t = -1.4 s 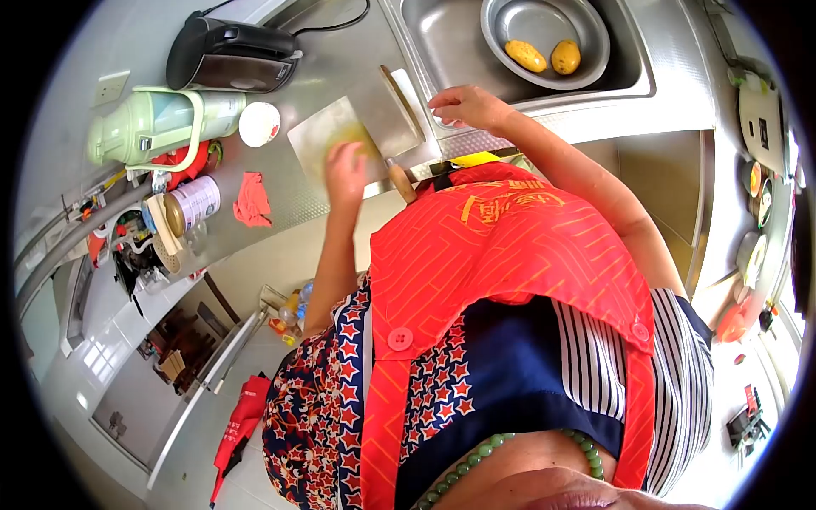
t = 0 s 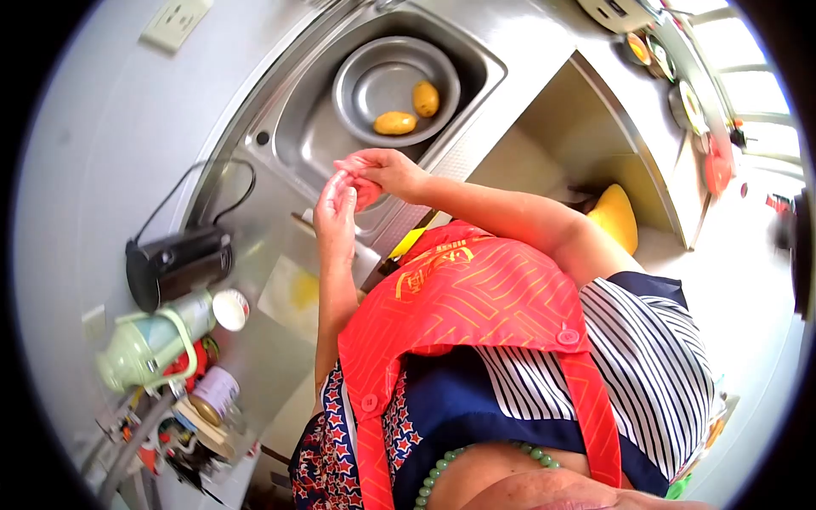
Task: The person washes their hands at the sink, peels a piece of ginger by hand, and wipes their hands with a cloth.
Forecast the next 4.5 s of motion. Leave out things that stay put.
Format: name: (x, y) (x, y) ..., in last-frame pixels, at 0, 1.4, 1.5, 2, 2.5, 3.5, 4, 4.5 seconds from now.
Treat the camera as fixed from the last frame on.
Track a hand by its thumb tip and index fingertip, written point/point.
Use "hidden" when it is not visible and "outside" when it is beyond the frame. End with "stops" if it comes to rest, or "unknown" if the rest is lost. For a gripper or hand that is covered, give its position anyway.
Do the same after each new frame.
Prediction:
pink cloth: (363, 190) (681, 82) (684, 72) (708, 61) (756, 99) (755, 142) hidden hidden
left hand: (352, 189)/(350, 170) (647, 84)/(638, 74) (654, 77)/(646, 72) (688, 70)/(685, 69) (742, 100)/(740, 101) (745, 120)/(742, 120) unknown
right hand: (354, 171)/(342, 170) (650, 93)/(645, 87) (656, 85)/(652, 78) (688, 77)/(691, 69) (744, 108)/(742, 107) (750, 146)/(751, 146) unknown

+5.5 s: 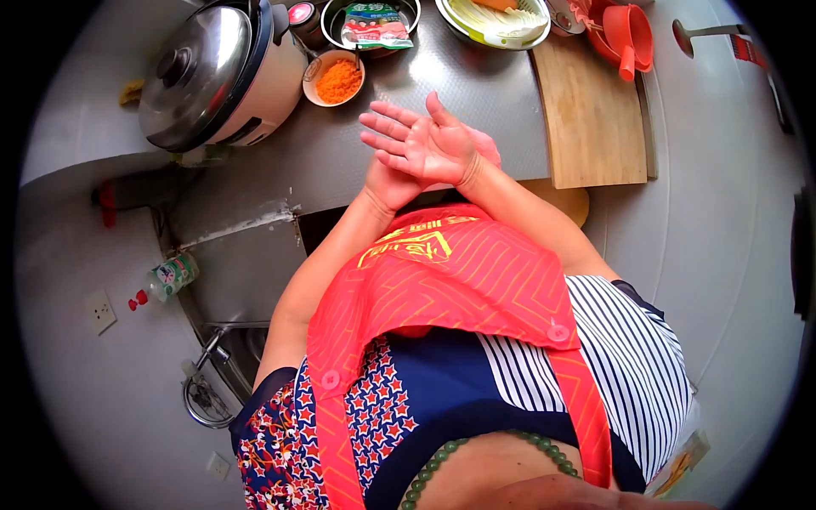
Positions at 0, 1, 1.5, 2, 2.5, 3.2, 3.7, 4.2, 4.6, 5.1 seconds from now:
pink cloth: (481, 148) (448, 145) (517, 114) (473, 101) (382, 158) (321, 215) (321, 215) (321, 215) hidden hidden
left hand: (407, 131)/(437, 125) (450, 178)/(448, 169) (466, 155)/(467, 133) (432, 175)/(428, 160) (394, 235)/(389, 221) (328, 347)/(318, 343) (339, 375)/(330, 373) (370, 399)/(364, 399) (404, 412)/(402, 409) (448, 432)/(447, 429)
right hand: (442, 90)/(383, 104) (464, 147)/(453, 135) (505, 131)/(520, 107) (468, 129)/(468, 105) (393, 199)/(372, 191) (313, 322)/(304, 319) (313, 359)/(314, 363) (362, 390)/(362, 389) (390, 411)/(395, 407) (413, 433)/(420, 429)

